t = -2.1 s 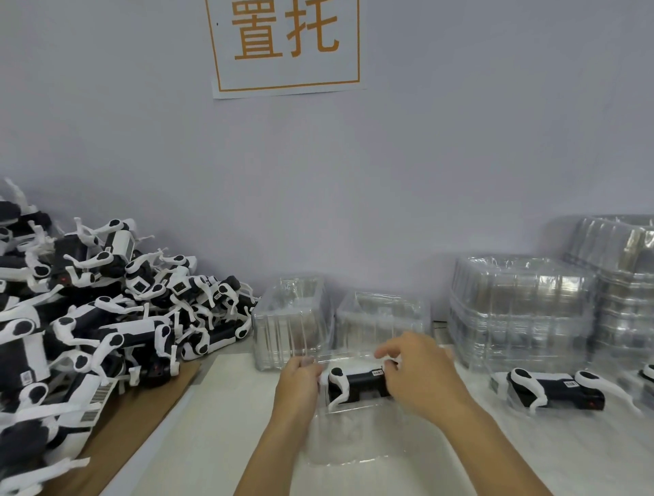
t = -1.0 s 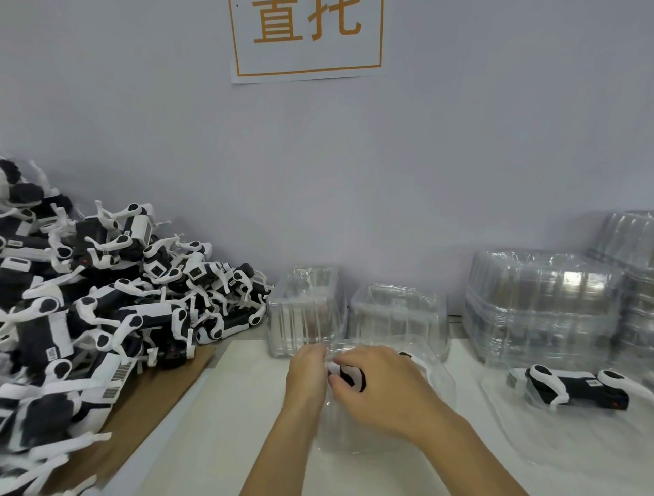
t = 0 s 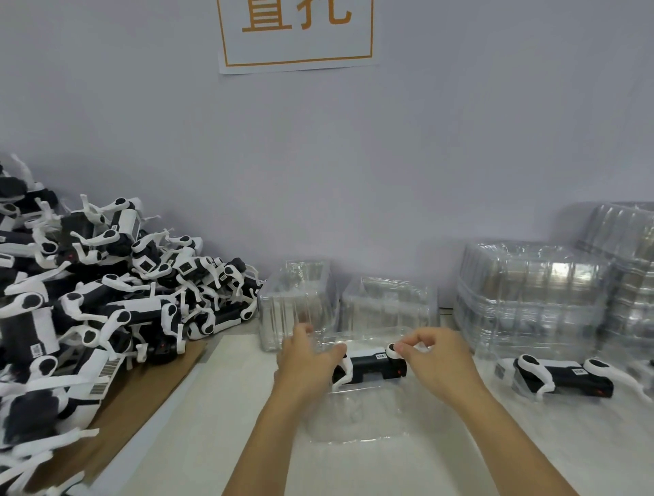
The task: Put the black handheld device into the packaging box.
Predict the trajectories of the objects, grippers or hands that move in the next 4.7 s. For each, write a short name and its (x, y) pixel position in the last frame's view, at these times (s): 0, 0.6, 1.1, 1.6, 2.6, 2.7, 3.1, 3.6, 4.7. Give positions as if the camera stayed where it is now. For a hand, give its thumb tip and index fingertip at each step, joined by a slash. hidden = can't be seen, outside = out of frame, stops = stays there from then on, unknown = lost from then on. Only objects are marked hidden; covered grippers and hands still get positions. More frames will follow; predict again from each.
black and white handheld device: (370, 367) (371, 365) (371, 364) (372, 365) (371, 366) (370, 366) (372, 363) (371, 363) (373, 310)
clear plastic packaging box: (370, 393) (373, 393) (372, 392) (374, 394) (374, 395) (374, 396) (375, 394) (374, 394) (382, 311)
left hand: (341, 342)/(316, 324) (401, 386)/(376, 354) (397, 405)/(378, 369) (403, 399)/(393, 359) (349, 336)/(352, 329) (350, 335)/(352, 329) (348, 341)/(351, 336) (347, 345)/(359, 341) (362, 316)/(371, 300)
right hand: (394, 343)/(396, 350) (396, 341)/(394, 344) (399, 343)/(391, 336) (400, 342)/(392, 339) (358, 373)/(397, 330) (361, 372)/(397, 329) (385, 372)/(394, 332) (389, 370)/(394, 334) (459, 304)/(445, 298)

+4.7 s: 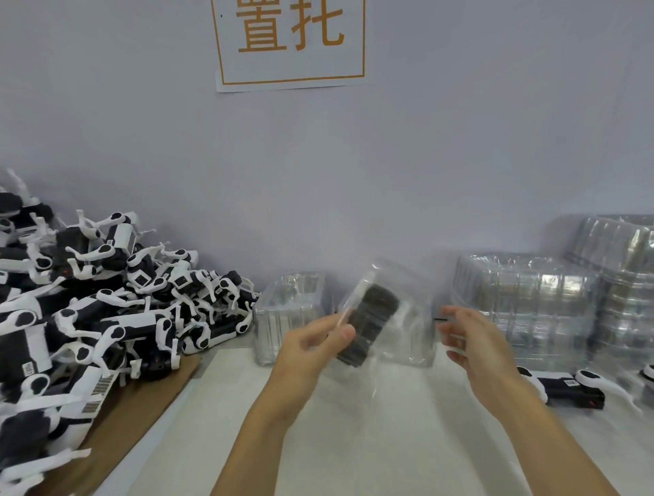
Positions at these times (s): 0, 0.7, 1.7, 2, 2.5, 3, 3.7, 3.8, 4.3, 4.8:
black and white handheld device: (367, 324) (317, 294) (327, 297) (329, 297) (332, 299) (364, 313) (368, 315) (369, 315) (356, 307) (404, 336)
clear plastic packaging box: (376, 325) (308, 294) (314, 298) (317, 298) (319, 300) (355, 313) (360, 316) (361, 316) (355, 305) (410, 360)
left hand: (356, 331)/(365, 314) (273, 301)/(327, 306) (276, 303)/(323, 306) (284, 303)/(329, 307) (281, 303)/(329, 308) (316, 308)/(353, 317) (320, 306)/(353, 314) (321, 308)/(354, 314) (330, 302)/(345, 294) (424, 379)/(403, 320)
right hand: (452, 317)/(438, 311) (337, 328)/(338, 312) (340, 339)/(347, 325) (342, 340)/(349, 327) (346, 340)/(351, 330) (375, 282)/(381, 274) (380, 285)/(382, 278) (381, 283)/(382, 278) (405, 278)/(396, 266) (434, 287)/(439, 310)

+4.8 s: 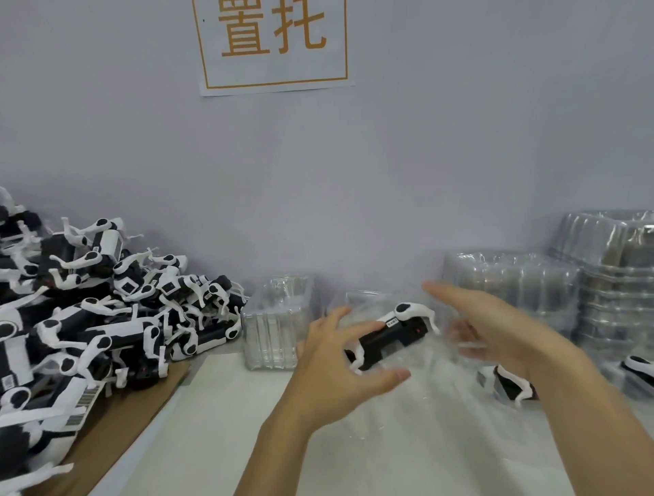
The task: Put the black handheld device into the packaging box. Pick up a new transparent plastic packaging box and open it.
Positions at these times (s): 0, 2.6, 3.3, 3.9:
black and white handheld device: (389, 336) outside hidden hidden
stack of clear plastic boxes: (374, 323) (374, 323) (375, 327) (374, 340)
left hand: (410, 379)/(389, 321) (554, 304)/(564, 316) (330, 351)/(340, 340) (330, 352)/(340, 343)
right hand: (419, 287)/(426, 309) (583, 244)/(566, 227) (387, 365)/(392, 310) (402, 375)/(405, 352)

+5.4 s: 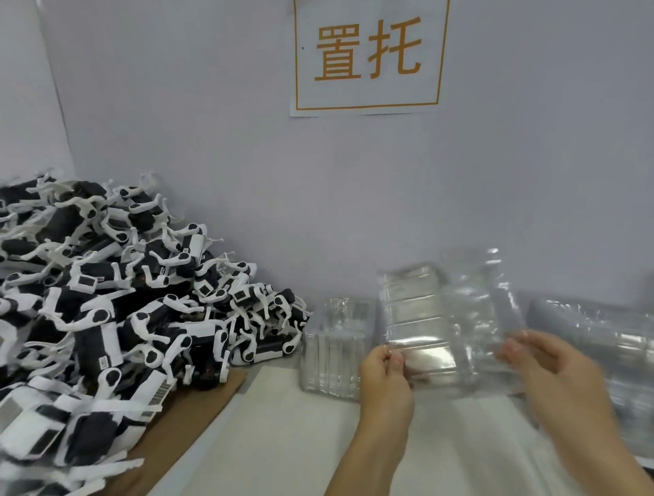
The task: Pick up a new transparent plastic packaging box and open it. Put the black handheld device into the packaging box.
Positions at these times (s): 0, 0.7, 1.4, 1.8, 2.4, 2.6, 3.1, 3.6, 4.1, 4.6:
clear plastic packaging box: (470, 320) (465, 313) (459, 310) (430, 314) (418, 317) (417, 319) (406, 340) (427, 397) (423, 454) (423, 454)
stack of clear plastic boxes: (429, 325) (462, 406) (466, 373) stops
left hand: (391, 354)/(411, 359) (457, 421)/(439, 428) (385, 336)/(404, 336) (369, 315)/(375, 311) (356, 317)/(370, 315) (356, 332)/(369, 330) (360, 303)/(345, 293) (367, 339)/(368, 344) (311, 313)/(300, 309) (207, 335)/(212, 333)
right hand: (507, 342)/(503, 340) (480, 354)/(476, 334) (475, 356)/(472, 333) (453, 359)/(451, 339) (446, 361)/(444, 341) (450, 363)/(446, 345) (438, 397)/(428, 379) (458, 370)/(459, 348) (450, 415)/(451, 387) (446, 413)/(447, 388)

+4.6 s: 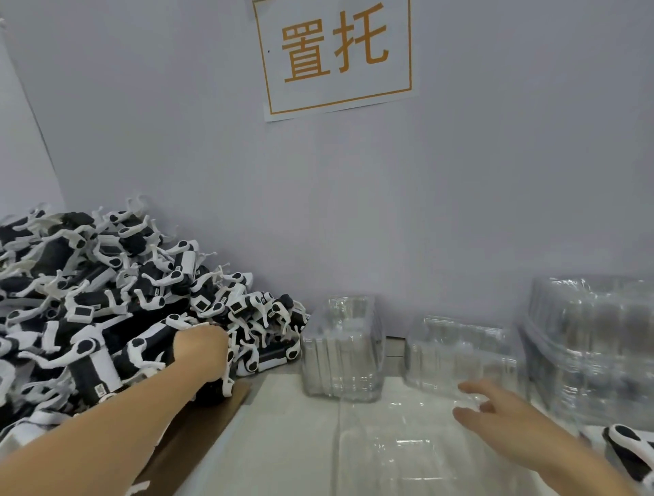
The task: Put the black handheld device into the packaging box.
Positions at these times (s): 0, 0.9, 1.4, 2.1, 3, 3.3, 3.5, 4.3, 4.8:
clear plastic packaging box: (421, 450) (421, 450) (421, 450) (421, 450) (415, 460) (416, 461) (419, 461) (416, 465) (417, 466)
black and white handheld device: (209, 360) (341, 317) (386, 345) (398, 337) (415, 381) (401, 400) (408, 396) (405, 416) (406, 423)
left hand: (207, 350)/(212, 347) (346, 282)/(330, 282) (372, 305)/(367, 322) (377, 300)/(369, 311) (358, 397)/(365, 393) (358, 402)/(365, 409) (357, 400)/(371, 400) (371, 394)/(375, 400) (371, 407)/(375, 398)
right hand: (450, 406)/(449, 380) (437, 369)/(432, 324) (394, 372)/(394, 324) (418, 337)/(414, 329) (423, 403)/(411, 382) (407, 418)/(404, 405) (418, 413)/(410, 401) (415, 434)/(399, 402) (418, 436)/(400, 405)

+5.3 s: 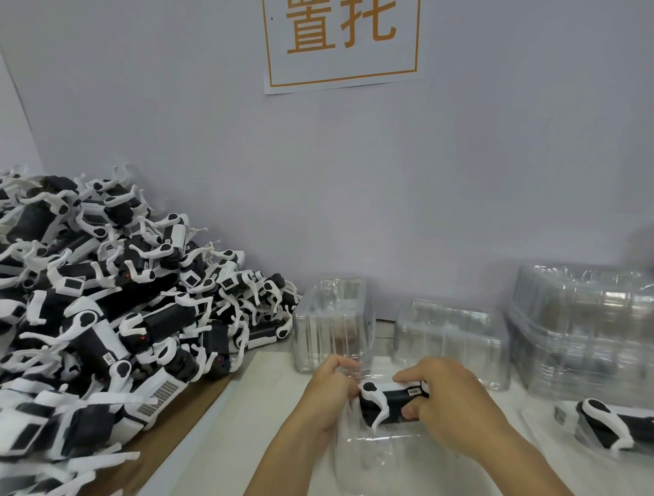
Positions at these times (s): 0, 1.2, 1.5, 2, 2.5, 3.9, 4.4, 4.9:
left hand: (352, 395)/(363, 371) (359, 392)/(364, 371) (378, 383)/(368, 370) (373, 382)/(368, 370) (379, 382)/(368, 367) (356, 366)/(367, 366) stops
right hand: (404, 408)/(392, 373) (382, 398)/(383, 419) (378, 390)/(374, 398) (425, 382)/(433, 374) (430, 375)/(428, 373) (383, 381)/(359, 374) (430, 378)/(413, 369) (427, 382)/(416, 374)

